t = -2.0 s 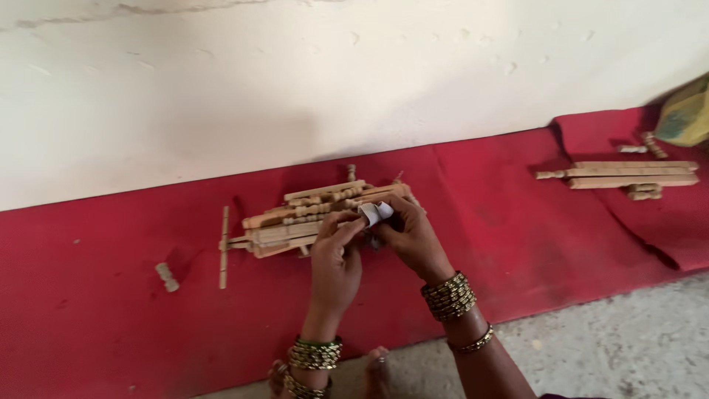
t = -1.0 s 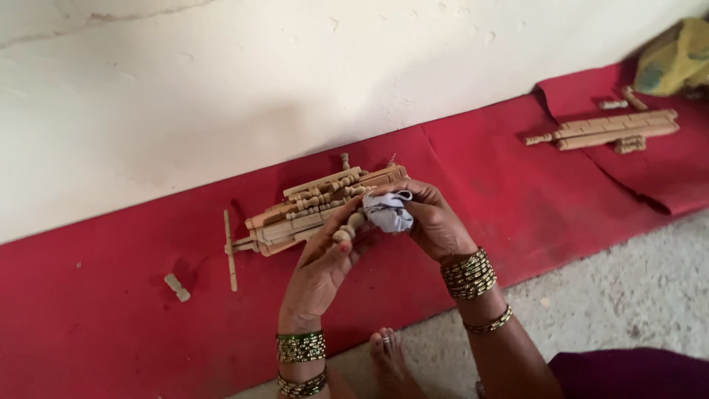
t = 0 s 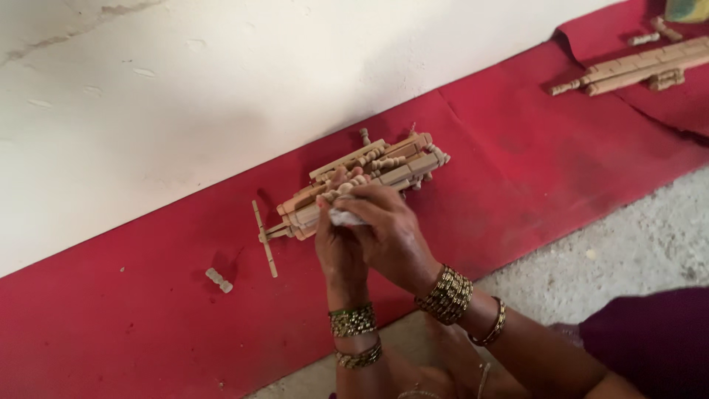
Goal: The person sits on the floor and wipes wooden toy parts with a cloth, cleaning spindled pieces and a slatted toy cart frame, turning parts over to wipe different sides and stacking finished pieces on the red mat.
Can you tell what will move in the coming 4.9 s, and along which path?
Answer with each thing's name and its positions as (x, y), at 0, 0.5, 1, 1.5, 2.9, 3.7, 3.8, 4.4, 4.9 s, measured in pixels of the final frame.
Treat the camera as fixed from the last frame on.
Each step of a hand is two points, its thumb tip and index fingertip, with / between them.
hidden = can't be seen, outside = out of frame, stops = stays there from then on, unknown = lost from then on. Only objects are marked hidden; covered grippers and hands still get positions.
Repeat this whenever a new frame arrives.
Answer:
grey-white wiping cloth: (347, 216) (373, 190) (371, 190) (390, 170) (367, 187) (366, 196) (365, 196) (392, 166) (388, 174)
turned wooden spindle: (345, 190) (351, 187) (358, 184) (370, 188) hidden hidden hidden (367, 195) (366, 199)
left hand: (324, 201)/(341, 174) (348, 197)/(368, 181) (335, 195)/(351, 170) (356, 199)/(371, 181) (347, 200)/(368, 186) (344, 202)/(358, 185) (342, 205)/(358, 185) (358, 206)/(363, 185) (352, 207)/(362, 185)
right hand: (346, 217)/(343, 201) (370, 192)/(372, 172) (375, 195)/(371, 178) (394, 171)/(391, 160) (379, 194)/(367, 185) (381, 201)/(369, 195) (376, 209)/(363, 199) (393, 172)/(388, 168) (394, 170)/(388, 171)

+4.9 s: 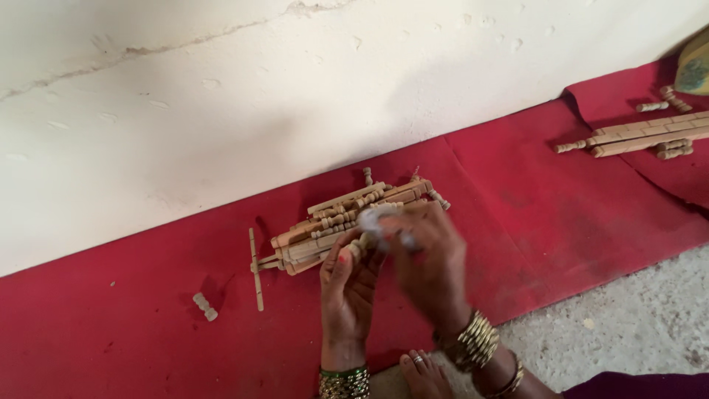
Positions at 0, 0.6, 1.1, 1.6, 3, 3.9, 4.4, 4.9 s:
grey-white wiping cloth: (383, 225) (371, 238) (415, 206) (384, 238) (355, 258) (360, 261) (398, 233) hidden
turned wooden spindle: (359, 245) (351, 244) (374, 238) (363, 243) (363, 235) (309, 252) (285, 259) (365, 219)
left hand: (344, 253)/(358, 229) (336, 249)/(356, 219) (351, 252)/(360, 221) (346, 243)/(361, 230) (323, 254)/(346, 226) (337, 251)/(347, 221) (258, 258)/(284, 248) (333, 254)/(337, 250)
right hand: (391, 222)/(384, 222) (373, 238)/(376, 225) (418, 207)/(416, 197) (377, 240)/(371, 229) (355, 270)/(349, 250) (352, 253)/(349, 248) (395, 221)/(396, 224) (366, 233)/(366, 230)

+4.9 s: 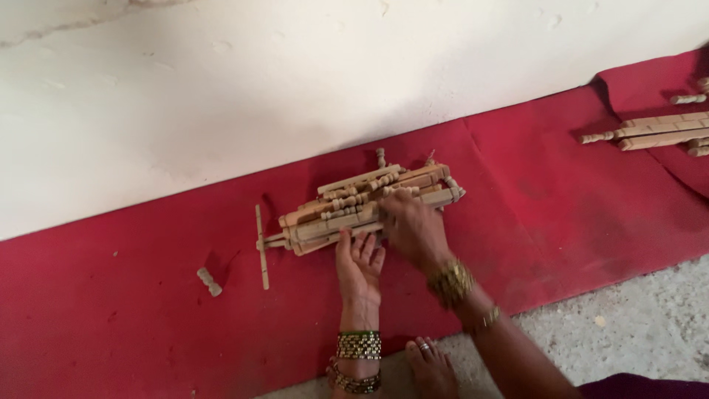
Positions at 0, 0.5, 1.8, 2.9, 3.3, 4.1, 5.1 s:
grey-white wiping cloth: hidden hidden hidden (342, 251) (354, 240) (375, 214) (379, 211)
turned wooden spindle: (380, 202) hidden (375, 167) stops
turned wooden spindle: (454, 186) (454, 186) (429, 155) (366, 218) (379, 214) hidden (379, 207)
left hand: (343, 235)/(347, 231) (319, 237)/(328, 234) (350, 229)/(366, 217) (345, 235)/(364, 207) (362, 233)/(383, 212) (363, 229)/(374, 204) (357, 228)/(383, 218)
right hand: (380, 216)/(379, 213) (361, 174)/(366, 178) (435, 162)/(434, 154) (347, 251)/(345, 242) (360, 244)/(359, 233) (382, 216)/(377, 213) (401, 214)/(386, 198)

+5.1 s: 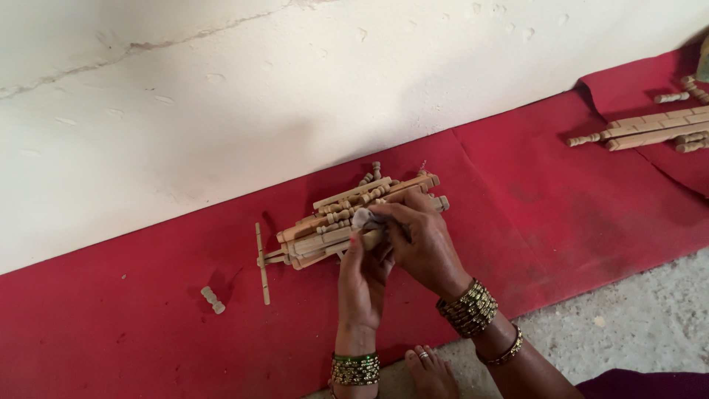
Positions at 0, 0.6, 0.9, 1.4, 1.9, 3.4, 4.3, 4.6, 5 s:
grey-white wiping cloth: (370, 221) (364, 224) (338, 244) (381, 230) (398, 223) (353, 269) (379, 228) (398, 212) (389, 223)
turned wooden spindle: (371, 217) (356, 242) (353, 242) (347, 242) (370, 246) (362, 231) (352, 239) (375, 233) (359, 237)
left hand: (349, 238)/(375, 227) (343, 245)/(367, 229) (347, 249)/(370, 224) (318, 246)/(355, 219) (353, 243)/(383, 230) (348, 247)/(367, 213) (335, 240)/(353, 213) (365, 239)/(381, 214) (341, 243)/(366, 212)
right hand: (390, 223)/(375, 207) (376, 225)/(374, 223) (352, 249)/(348, 248) (394, 219)/(382, 221) (385, 230)/(378, 222) (345, 262)/(337, 262) (373, 236)/(365, 222) (402, 208)/(393, 197) (386, 215)/(375, 212)

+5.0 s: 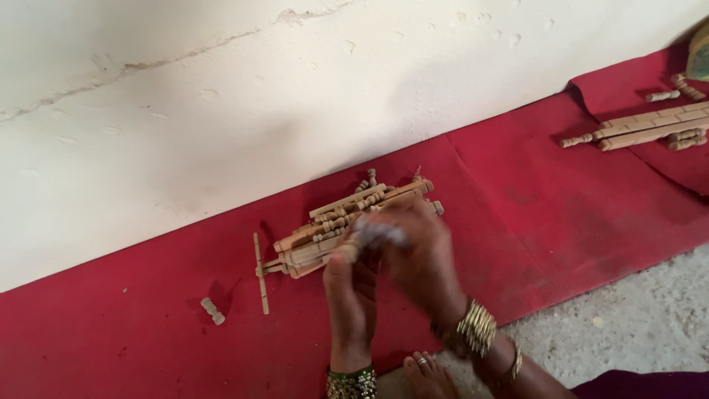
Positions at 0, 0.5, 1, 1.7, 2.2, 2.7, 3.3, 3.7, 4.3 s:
grey-white wiping cloth: (380, 232) (372, 247) (393, 224) (385, 228) (411, 210) (389, 223) (366, 251) (435, 199) hidden
turned wooden spindle: (352, 246) (362, 244) (372, 242) (358, 239) (362, 234) (362, 241) (320, 244) (292, 246) (370, 221)
left hand: (333, 252)/(358, 220) (359, 249)/(379, 232) (363, 251)/(369, 229) (339, 251)/(364, 227) (335, 252)/(362, 221) (344, 249)/(357, 235) (346, 246)/(368, 225) (270, 256)/(289, 241) (346, 256)/(356, 249)
right hand: (376, 223)/(365, 221) (378, 248)/(365, 233) (390, 226)/(379, 213) (381, 226)/(372, 213) (407, 204)/(400, 193) (383, 223)/(379, 210) (361, 245)/(361, 236) (433, 184)/(431, 187) (373, 227)/(373, 226)

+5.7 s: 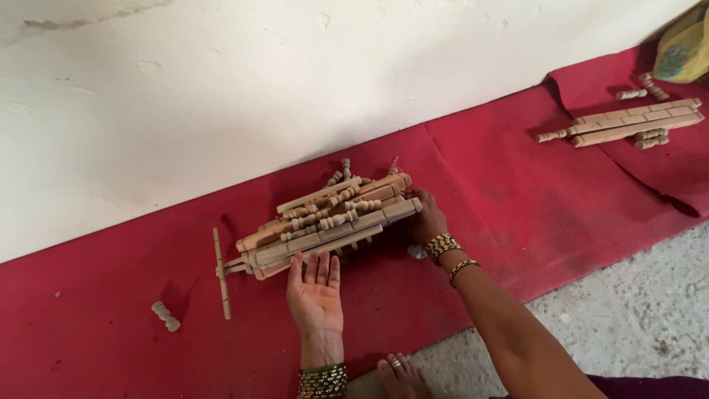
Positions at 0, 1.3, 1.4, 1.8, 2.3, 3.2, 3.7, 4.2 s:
grey-white wiping cloth: (418, 252) (418, 252) (418, 252) (418, 252) (413, 296) (389, 282) (361, 291) (348, 321)
turned wooden spindle: hidden hidden hidden (382, 265) (367, 255) (345, 244) (344, 247) (329, 253)
turned wooden spindle: hidden hidden hidden (413, 255) (429, 254) stops
left hand: (292, 263)/(300, 253) (310, 254)/(316, 244) (324, 254)/(325, 245) (353, 268)/(345, 257) (366, 276)/(363, 270) (332, 251)/(335, 244) (325, 250)/(357, 227) (312, 257)/(348, 232)
right hand: (396, 211)/(397, 187) (392, 253)/(409, 218) (379, 269)/(404, 230) (407, 238)/(410, 231) (390, 285)/(407, 253) (357, 238)/(363, 245) (362, 235)/(358, 221) (354, 230)/(345, 229)

